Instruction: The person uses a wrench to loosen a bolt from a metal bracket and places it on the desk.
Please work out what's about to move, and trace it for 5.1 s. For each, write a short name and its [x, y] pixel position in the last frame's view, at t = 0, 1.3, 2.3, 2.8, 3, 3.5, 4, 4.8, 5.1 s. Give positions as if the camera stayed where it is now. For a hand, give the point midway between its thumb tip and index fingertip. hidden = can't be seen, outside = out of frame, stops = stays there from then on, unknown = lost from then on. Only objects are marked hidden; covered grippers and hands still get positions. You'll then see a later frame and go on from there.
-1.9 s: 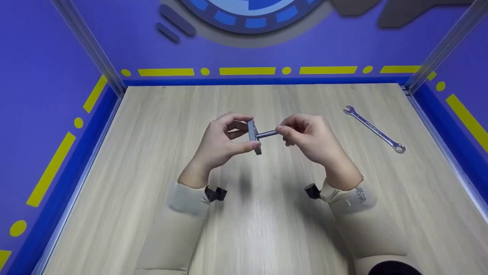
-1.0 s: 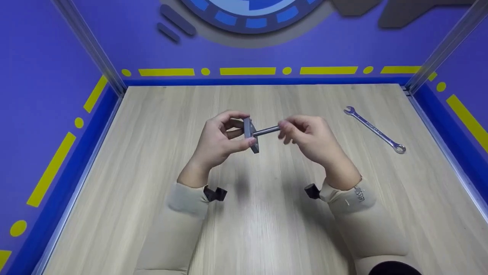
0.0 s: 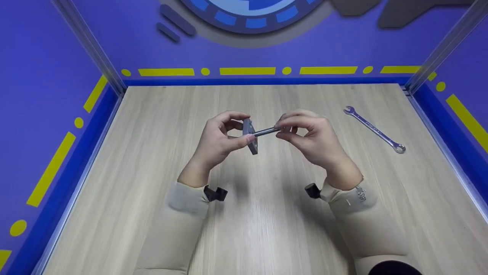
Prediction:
right hand: [279, 135] [284, 133] [289, 125] [286, 131] [286, 133] [289, 129] [286, 134] [288, 134] [283, 134]

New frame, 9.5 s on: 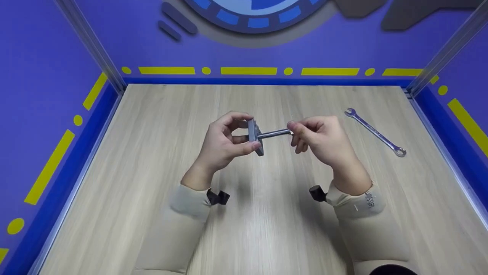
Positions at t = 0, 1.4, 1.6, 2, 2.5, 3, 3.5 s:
gray metal bracket: [255, 137] [254, 136] [251, 135] [250, 134] [240, 126] [235, 135] [229, 140]
silver hex bolt: [276, 134] [274, 131] [273, 132] [277, 124] [280, 113] [280, 124] [280, 136]
left hand: [259, 135] [257, 134] [254, 132] [252, 131] [241, 126] [234, 136] [231, 141]
right hand: [291, 134] [288, 133] [288, 133] [292, 127] [295, 117] [291, 128] [291, 139]

